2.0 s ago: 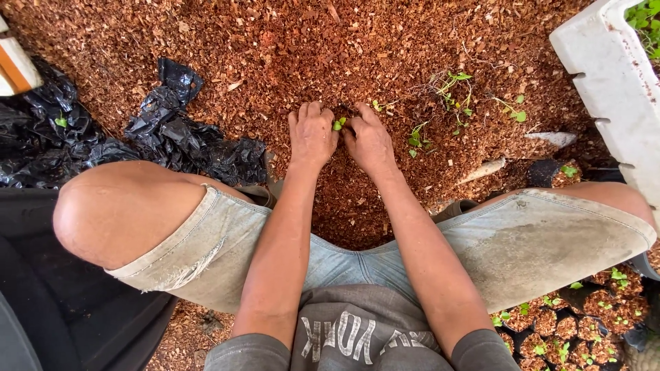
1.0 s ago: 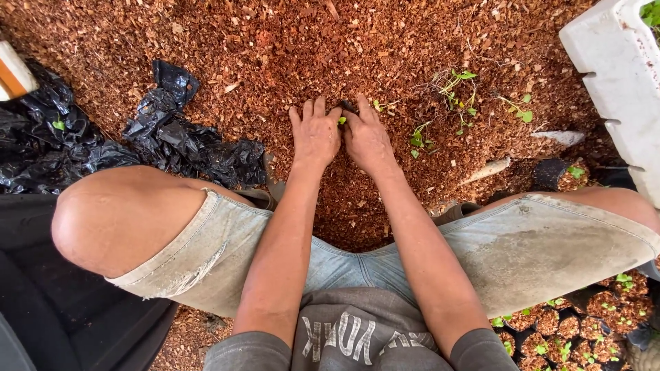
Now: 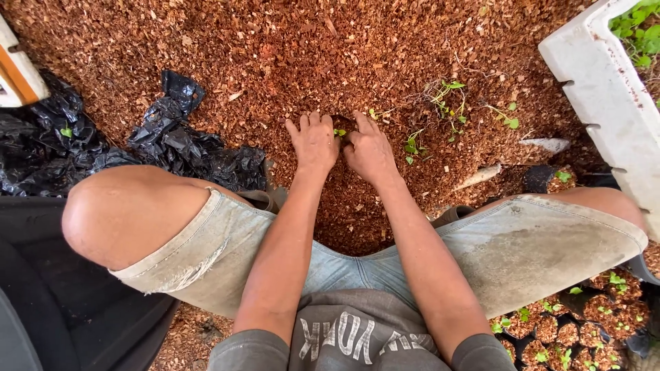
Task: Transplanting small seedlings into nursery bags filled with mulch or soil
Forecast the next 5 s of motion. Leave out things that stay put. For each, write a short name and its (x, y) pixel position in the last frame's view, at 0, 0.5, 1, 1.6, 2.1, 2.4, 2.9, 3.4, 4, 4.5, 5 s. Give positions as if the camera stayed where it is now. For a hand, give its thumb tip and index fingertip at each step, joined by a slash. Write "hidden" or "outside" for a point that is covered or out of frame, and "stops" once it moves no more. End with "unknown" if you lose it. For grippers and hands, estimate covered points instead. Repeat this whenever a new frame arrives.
left hand: (334, 136)/(324, 125) (327, 134)/(330, 127) (330, 134)/(333, 124) (334, 131)/(331, 125) (337, 128)/(338, 126) (336, 125)/(333, 125) (336, 127)/(334, 127) (336, 130)/(336, 129) (336, 133)/(337, 131) (336, 135)/(337, 133) (345, 134)/(343, 135)
right hand: (351, 145)/(347, 141) (350, 134)/(347, 126) (354, 160)/(359, 148) (340, 178)/(342, 162) (352, 174)/(349, 163) (346, 148)/(344, 137) (349, 136)/(347, 127) (348, 132)/(345, 125) (351, 165)/(358, 157) (358, 181)/(355, 173) (364, 118)/(360, 107)

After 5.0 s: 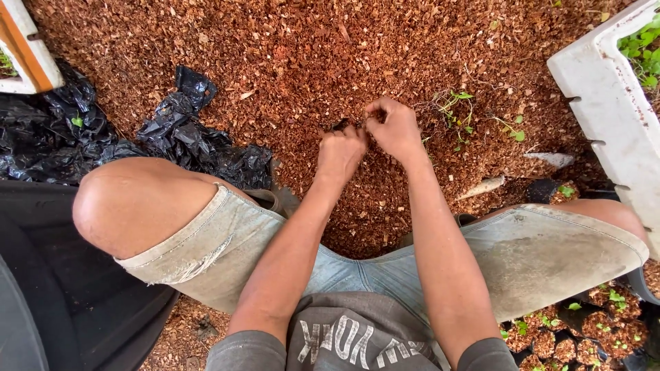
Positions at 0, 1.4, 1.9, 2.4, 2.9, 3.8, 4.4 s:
left hand: (352, 138)/(350, 140) (337, 128)/(339, 130) (338, 130)/(338, 131) (340, 137)/(344, 133) (334, 141)/(334, 135) (336, 143)/(342, 129) (338, 145)/(340, 129)
right hand: (373, 123)/(369, 112) (358, 176)/(357, 174) (352, 146)/(354, 136) (357, 138)/(351, 126) (354, 144)/(352, 140) (357, 138)/(354, 127) (358, 141)/(357, 137)

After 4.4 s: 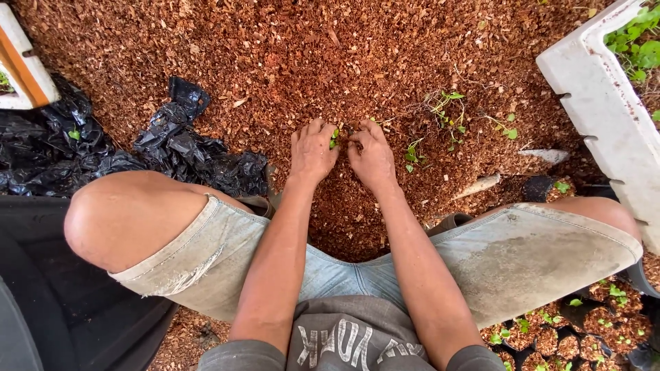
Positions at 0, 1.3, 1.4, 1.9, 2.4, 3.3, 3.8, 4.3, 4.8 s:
right hand: (352, 143)/(351, 139) (355, 144)/(352, 134) (355, 143)/(352, 132) (352, 143)/(348, 129) (351, 146)/(343, 126) (347, 148)/(345, 136) (343, 150)/(346, 140) (355, 141)/(360, 138) (358, 148)/(358, 145)

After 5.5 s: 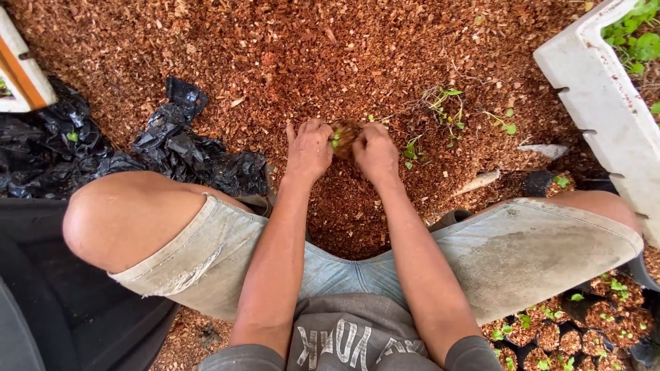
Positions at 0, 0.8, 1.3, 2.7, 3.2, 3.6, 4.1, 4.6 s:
filled nursery bag with green seedling: (344, 139) (346, 144) (380, 117) (598, 264) hidden hidden hidden hidden
black plastic nursery bag: (187, 96) (187, 96) (187, 96) (187, 96) (187, 96) (187, 96) (187, 75) (186, 91)
left hand: (326, 148)/(330, 139) (334, 150)/(334, 142) (355, 137)/(355, 109) (354, 164)/(362, 156) (356, 117)/(363, 79) (280, 13)/outside (281, 7)/outside (316, 5)/(323, 14)
right hand: (360, 147)/(358, 146) (361, 141)/(363, 137) (400, 133)/(393, 142) (599, 280)/(595, 281) outside (327, 135)/(326, 127) (199, 97)/(189, 83) (218, 101)/(212, 96)

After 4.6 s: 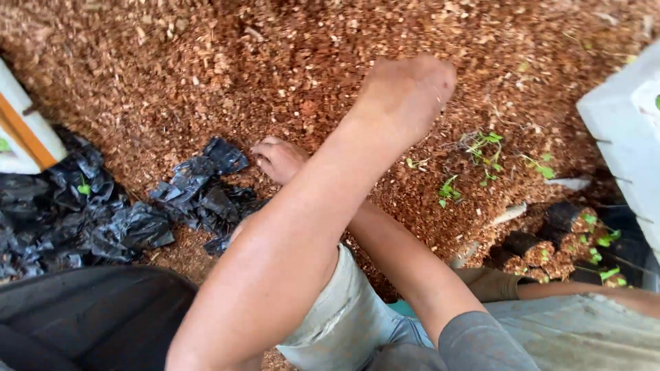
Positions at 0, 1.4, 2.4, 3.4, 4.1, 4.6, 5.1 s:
black plastic nursery bag: (226, 156) (434, 192) (451, 192) (448, 202) (375, 169) (387, 168) (375, 169)
left hand: (410, 95)/(422, 109) (494, 218)/(477, 212) (471, 206)/(464, 199) (442, 198)/(435, 204) (378, 198)/(379, 193) (378, 187)/(366, 169) (375, 177)/(365, 167)
right hand: (262, 164)/(253, 156) (466, 219)/(476, 220) (492, 212)/(479, 225) (503, 208)/(500, 197) (366, 145)/(366, 127) (364, 129)/(369, 131) outside

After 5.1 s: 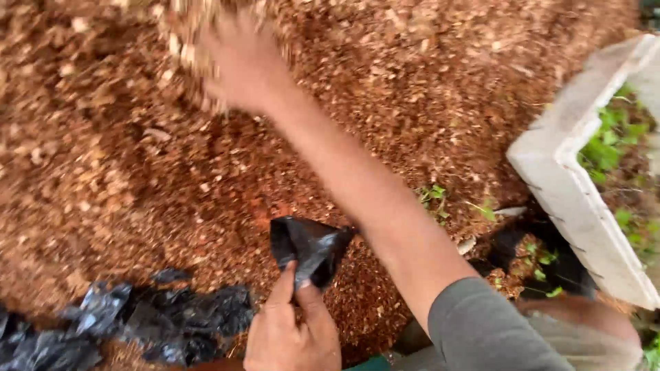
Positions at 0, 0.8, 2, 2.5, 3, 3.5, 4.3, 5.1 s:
black plastic nursery bag: (308, 250) (325, 235) (355, 284) (362, 286) (362, 277) (373, 287) (367, 282) (357, 274)
left hand: (302, 284)/(291, 271) (309, 263)/(303, 250) (335, 289)/(350, 283) (353, 302)/(365, 267) (344, 295)/(350, 263) (361, 306)/(365, 273) (347, 281)/(348, 273) (341, 287)/(345, 263)
right hand: (215, 70)/(197, 33) (444, 68)/(461, 60) (371, 334)/(368, 292) (414, 300)/(401, 277) (412, 285)/(388, 275) (383, 283)/(382, 278) (376, 318)/(378, 293) (393, 320)/(383, 290)

